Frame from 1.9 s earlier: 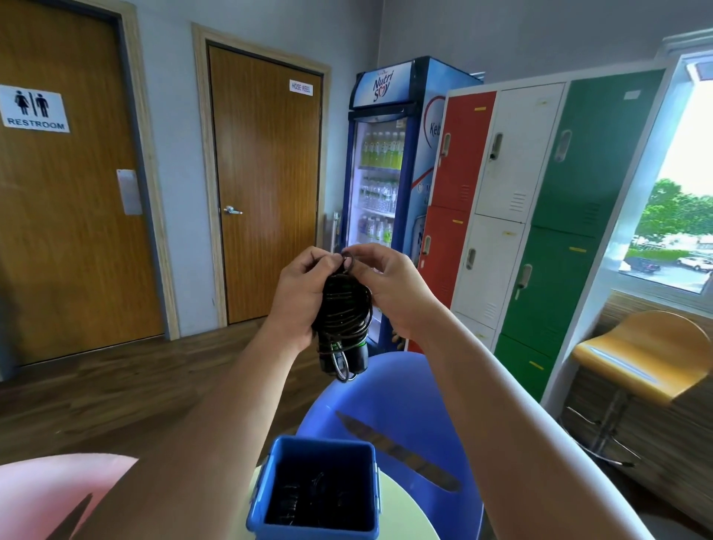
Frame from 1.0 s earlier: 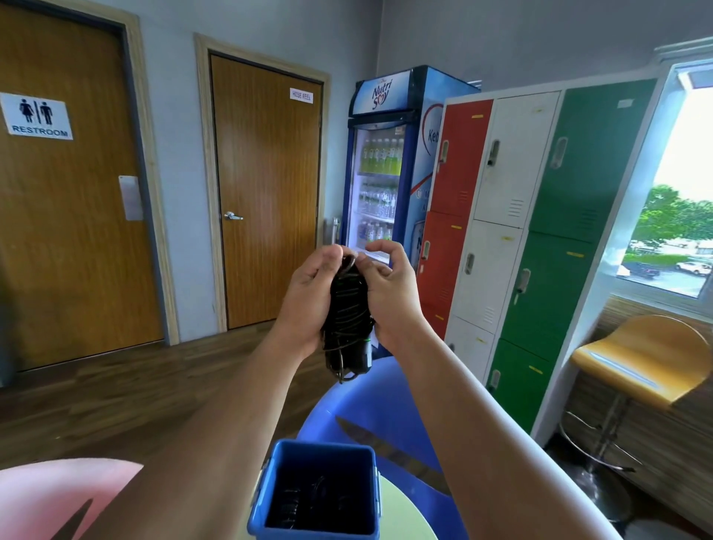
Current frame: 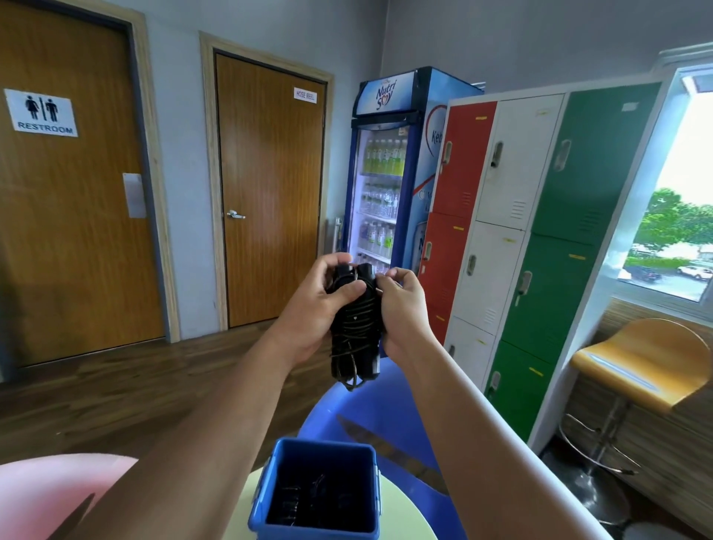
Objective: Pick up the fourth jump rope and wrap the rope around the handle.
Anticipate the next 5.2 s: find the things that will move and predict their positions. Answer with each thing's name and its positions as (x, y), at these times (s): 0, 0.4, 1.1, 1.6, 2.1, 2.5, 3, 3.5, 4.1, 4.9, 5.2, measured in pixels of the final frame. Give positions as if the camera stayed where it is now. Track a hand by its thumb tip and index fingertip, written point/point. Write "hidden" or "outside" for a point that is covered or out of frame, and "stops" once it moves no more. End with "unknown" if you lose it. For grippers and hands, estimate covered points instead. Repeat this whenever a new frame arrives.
black coiled jump rope: (355, 324) (354, 326) (361, 330) (365, 333) (366, 339) (366, 318) (374, 309) (367, 315) (370, 322) (375, 314) (374, 306)
left hand: (362, 284)/(356, 260) (366, 269)/(362, 273) (347, 291)/(358, 278) (349, 304)/(361, 281) (351, 320)/(355, 298) (361, 281)/(372, 274) (367, 243)/(379, 264) (367, 277)/(381, 266) (373, 302)/(375, 275) (376, 279)/(382, 268) (376, 264)/(383, 254)
right hand: (377, 276)/(382, 278) (373, 278)/(359, 289) (373, 282)/(356, 287) (378, 283)/(355, 291) (360, 282)/(351, 295) (374, 264)/(361, 276) (387, 256)/(378, 269) (393, 253)/(373, 266) (387, 252)/(369, 273) (389, 261)/(376, 280) (387, 257)/(380, 276)

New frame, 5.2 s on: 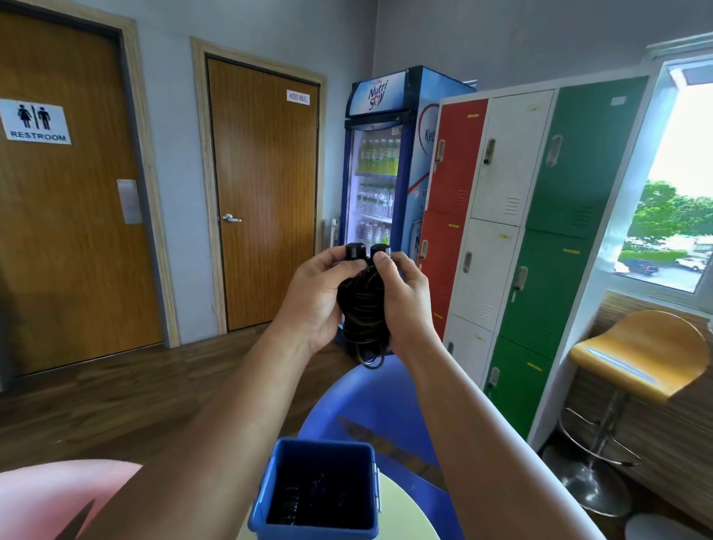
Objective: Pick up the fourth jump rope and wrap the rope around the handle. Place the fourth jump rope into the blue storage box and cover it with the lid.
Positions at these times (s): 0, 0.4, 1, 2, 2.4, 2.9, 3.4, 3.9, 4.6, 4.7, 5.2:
black coiled jump rope: (364, 304) (350, 307) (337, 320) (335, 318) (274, 356) (250, 378) (282, 401) (334, 437) (339, 479) (339, 479) outside
left hand: (365, 262)/(372, 252) (353, 240)/(366, 250) (362, 301)/(360, 289) (302, 272)/(316, 297) (267, 294)/(275, 336) (301, 360)/(292, 358) (313, 394)/(309, 394) (338, 442)/(322, 434) (328, 481)/(318, 479) (324, 476)/(316, 483) (271, 477)/(255, 462)
right hand: (376, 255)/(370, 274) (366, 257)/(353, 266) (375, 264)/(366, 282) (390, 293)/(383, 301) (378, 318)/(357, 326) (359, 363)/(335, 371) (342, 412)/(332, 435) (378, 461)/(379, 472) (367, 505)/(379, 499) (366, 506)/(380, 501) (370, 512)/(379, 496)

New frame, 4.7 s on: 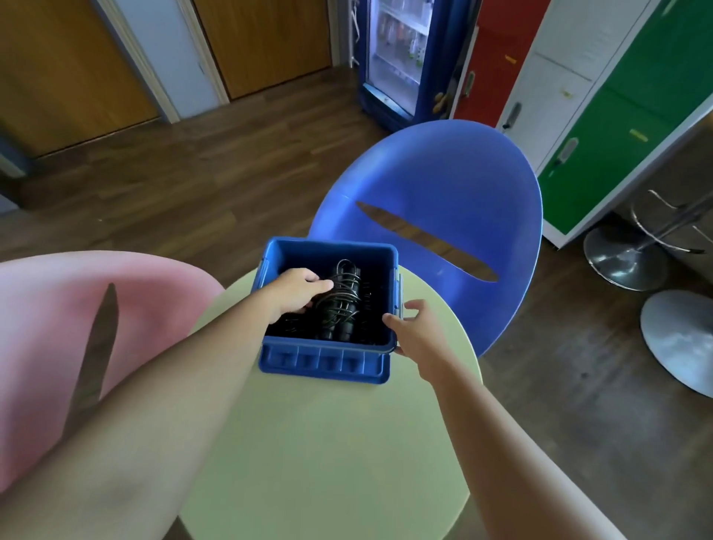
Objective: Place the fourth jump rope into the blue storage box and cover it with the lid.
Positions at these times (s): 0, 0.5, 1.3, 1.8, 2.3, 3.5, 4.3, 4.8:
black coiled jump rope: (342, 302) (295, 469) stops
blue storage box: (329, 298) (326, 298) (317, 348) (315, 397) (313, 427) (313, 446) stops
blue lid with black handle: (326, 351) (326, 351) (326, 351) (326, 351) (326, 351) (326, 323) (336, 297) (310, 361)
left hand: (331, 284)/(324, 287) (265, 283)/(245, 265) (243, 364)/(245, 337) (235, 423)/(234, 390) (233, 454)/(233, 416) (268, 325)/(267, 334) (252, 276)/(265, 301) (224, 345)/(228, 322)
right hand: (383, 317)/(401, 309) (387, 324)/(401, 305) (386, 389)/(388, 366) (385, 449)/(385, 421) (389, 489)/(385, 462) (390, 335)/(381, 346) (413, 314)/(389, 324) (395, 368)/(389, 364)

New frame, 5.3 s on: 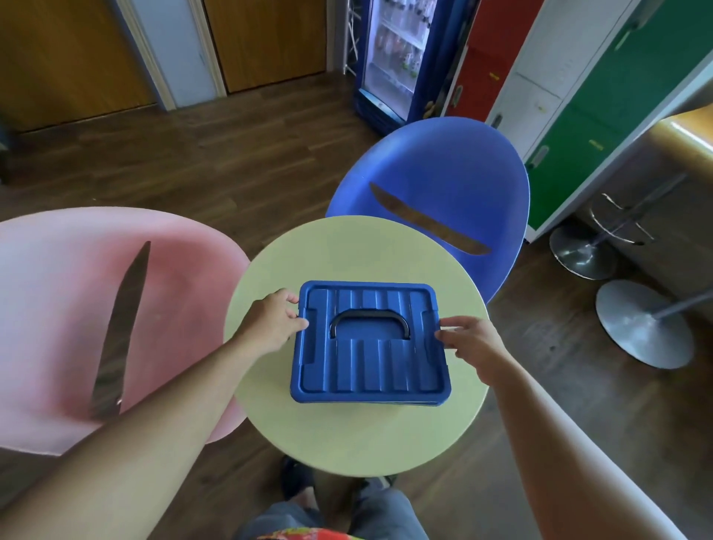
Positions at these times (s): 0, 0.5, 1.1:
left hand: (305, 319)/(296, 301) (303, 324)/(298, 324) (305, 331)/(305, 331)
right hand: (436, 335)/(436, 325) (434, 341)/(431, 349) (435, 343)/(431, 342)

